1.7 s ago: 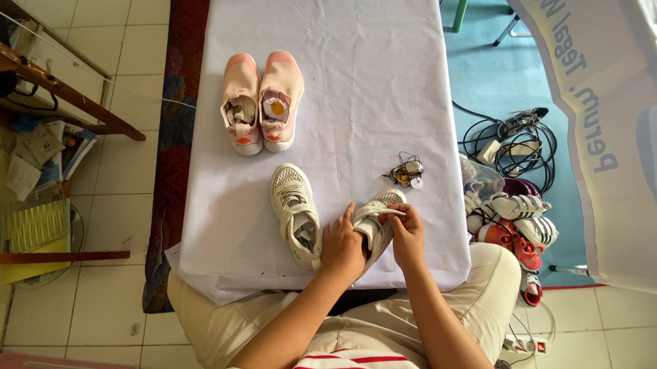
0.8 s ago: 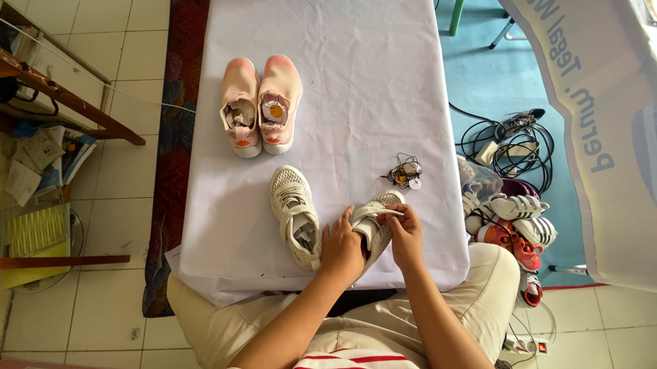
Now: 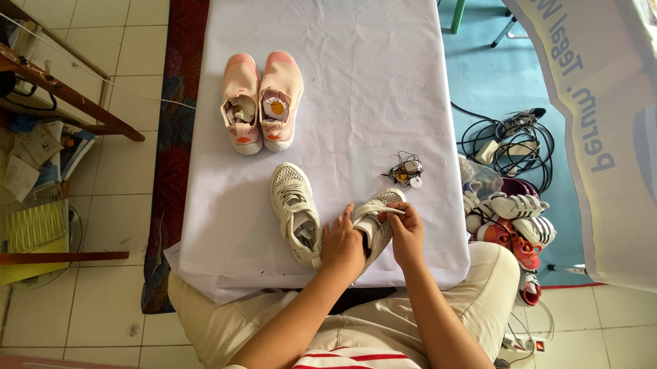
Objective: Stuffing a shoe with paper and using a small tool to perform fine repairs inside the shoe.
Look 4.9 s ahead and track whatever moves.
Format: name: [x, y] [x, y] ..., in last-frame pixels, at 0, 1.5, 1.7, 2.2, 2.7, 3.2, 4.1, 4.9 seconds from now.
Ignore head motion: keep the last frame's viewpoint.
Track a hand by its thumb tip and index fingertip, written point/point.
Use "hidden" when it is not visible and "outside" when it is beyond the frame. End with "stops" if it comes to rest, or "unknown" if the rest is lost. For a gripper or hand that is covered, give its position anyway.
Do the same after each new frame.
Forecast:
white mesh sneaker with strap: [376, 222] [376, 223] [377, 223] [376, 225] [375, 222] [373, 227] [382, 228] [376, 236]
left hand: [352, 249]/[352, 233] [359, 251]/[359, 246] [350, 247]/[349, 240] [349, 247]/[349, 230] [373, 262]/[357, 253] [364, 279]/[349, 266] [364, 256]/[357, 235] [355, 232]/[340, 192]
right hand: [388, 213]/[388, 206] [388, 213]/[388, 206] [388, 214]/[388, 206] [388, 214]/[388, 207] [390, 212]/[389, 206] [392, 212]/[389, 208] [411, 203]/[413, 202] [404, 216]/[407, 212]

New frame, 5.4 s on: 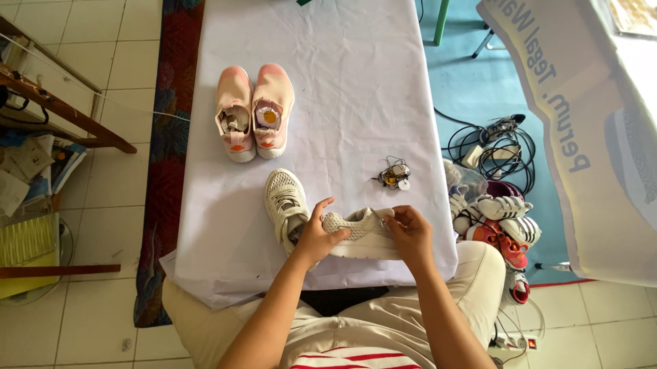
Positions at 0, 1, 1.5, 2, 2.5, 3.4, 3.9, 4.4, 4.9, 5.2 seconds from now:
white mesh sneaker with strap: [365, 235] [359, 235] [358, 236] [358, 236] [361, 245] [356, 214] [360, 216] [359, 225] [354, 217] [350, 218]
white mesh sneaker with strap: [286, 208] [286, 208] [286, 208] [286, 208] [286, 208] [286, 208] [286, 208] [296, 215] [315, 217] [311, 216]
left hand: [346, 234]/[331, 199] [349, 233]/[332, 201] [349, 233]/[332, 202] [349, 234]/[332, 202] [353, 248]/[345, 232] [365, 256]/[347, 246] [370, 265]/[351, 248] [303, 239]/[278, 208] [306, 241]/[299, 211] [303, 239]/[295, 210]
right hand: [386, 219]/[390, 215] [377, 230]/[373, 221] [373, 233]/[368, 223] [366, 232]/[366, 223] [365, 244]/[369, 232] [371, 239]/[367, 229] [374, 239]/[376, 238] [364, 249]/[380, 220] [368, 238]/[374, 210] [364, 240]/[368, 209]

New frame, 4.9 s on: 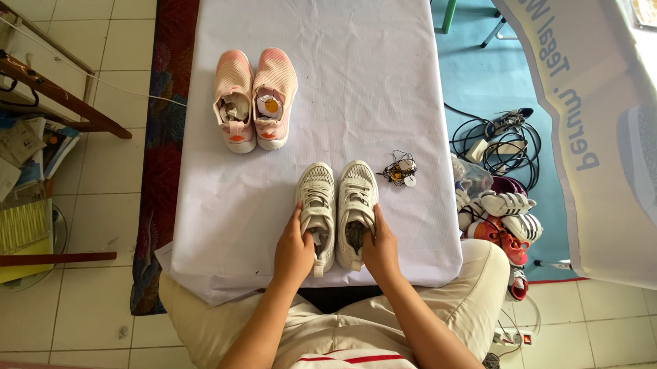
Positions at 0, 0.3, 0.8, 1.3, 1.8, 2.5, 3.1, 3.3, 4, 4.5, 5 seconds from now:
white mesh sneaker with strap: [356, 212] [351, 208] [351, 197] stops
round white and orange tag on black string: [411, 181] [411, 181] [411, 181] [410, 182] [421, 187] [420, 186] [449, 177] [442, 173] [448, 177] [443, 200] [420, 220]
left hand: [306, 237]/[300, 205] [303, 234]/[296, 204] [339, 220]/[329, 190] [349, 223]/[337, 200] [349, 223]/[338, 201] [350, 222]/[338, 201] [350, 223]/[338, 202] [350, 222]/[338, 201] [349, 223]/[339, 202] [382, 217]/[385, 196] [392, 209]/[393, 209]
right hand: [370, 234]/[377, 205] [366, 236]/[371, 205] [405, 200]/[412, 189] [412, 183]/[415, 180] [431, 181]/[435, 181] [430, 179]/[432, 177] [458, 165]/[461, 166] [454, 165]/[457, 166] [460, 165]/[463, 167] [454, 181]/[460, 178] [421, 199]/[420, 197]

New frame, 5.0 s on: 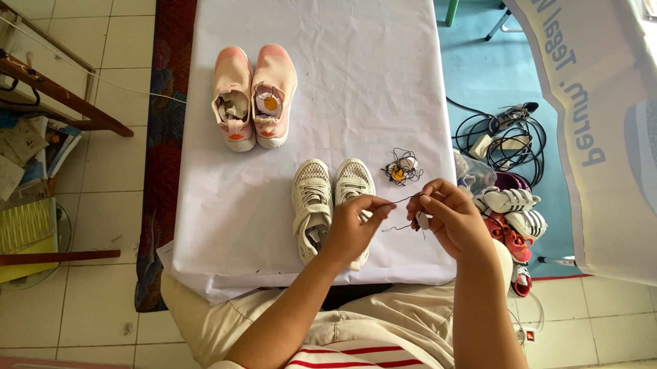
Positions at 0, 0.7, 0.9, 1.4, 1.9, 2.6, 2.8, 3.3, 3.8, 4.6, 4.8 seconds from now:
round white and orange tag on black string: [422, 219] [389, 219] [390, 216] [401, 211] [408, 214] [342, 229] [340, 229] [337, 229] [336, 228] [345, 222] [352, 224]
round white and orange tag on black string: hidden [381, 220] [380, 214] [385, 222] [385, 222] [385, 222] [385, 223] [414, 194] [429, 157] [408, 173] [408, 173]
left hand: [393, 208]/[394, 208] [365, 194]/[375, 196] [354, 191]/[364, 194] [375, 220]/[371, 200] [380, 218]/[386, 222] [338, 203]/[347, 208] [336, 203]/[346, 207] [331, 204]/[340, 207] [331, 204]/[340, 207] [340, 208]/[352, 206] [345, 213]/[358, 213]
right hand: [423, 198]/[422, 196] [390, 215]/[387, 207] [388, 221]/[389, 209] [395, 216]/[400, 203] [402, 221]/[408, 203] [381, 232]/[383, 206] [383, 229]/[380, 221] [423, 199]/[421, 193] [435, 167]/[438, 160] [354, 225]/[360, 211] [354, 227]/[357, 222]

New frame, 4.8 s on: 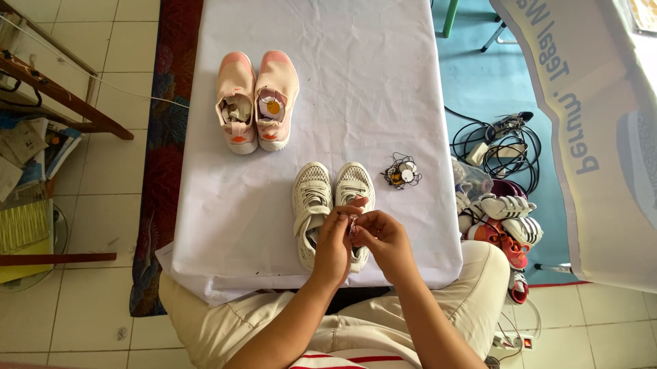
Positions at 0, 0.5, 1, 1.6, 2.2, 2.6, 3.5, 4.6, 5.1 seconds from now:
round white and orange tag on black string: [352, 225] [359, 227] [395, 209] [375, 222] [367, 227] [373, 224] [371, 236] hidden [365, 240]
left hand: [345, 214]/[359, 215] [346, 215]/[364, 216] [337, 218]/[350, 205] [371, 225]/[373, 216] [338, 209]/[342, 208] [336, 212]/[340, 211] [370, 232]/[371, 232] [377, 241]/[380, 218] unknown
right hand: [354, 229]/[357, 224] [359, 233]/[367, 229] [396, 212]/[401, 217] [378, 223]/[378, 230] [373, 229]/[375, 235] [379, 226]/[380, 231] [360, 241]/[363, 228] [365, 245]/[364, 240] [369, 234]/[371, 231]

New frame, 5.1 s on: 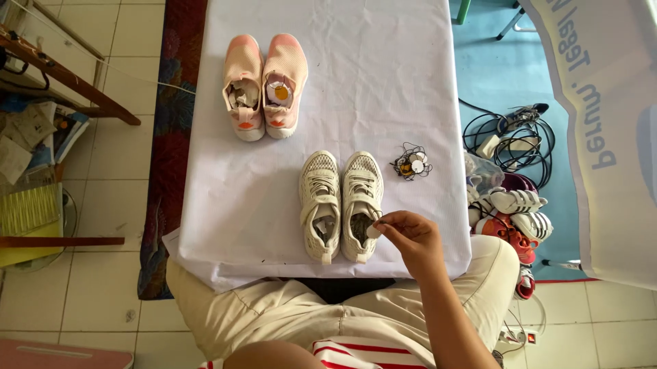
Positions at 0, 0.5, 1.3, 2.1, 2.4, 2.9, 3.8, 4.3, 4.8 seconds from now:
round white and orange tag on black string: [374, 232] [372, 231] [399, 232] [401, 231] [405, 217] [409, 227] [400, 241] [394, 236] [402, 223]
right hand: [377, 226]/[380, 223] [376, 228]/[379, 223] [391, 222]/[394, 220] [394, 220]/[396, 217] [395, 216]/[398, 214] [402, 221]/[406, 220] [398, 228]/[403, 229] [406, 227]/[410, 224] [429, 218]/[434, 218]

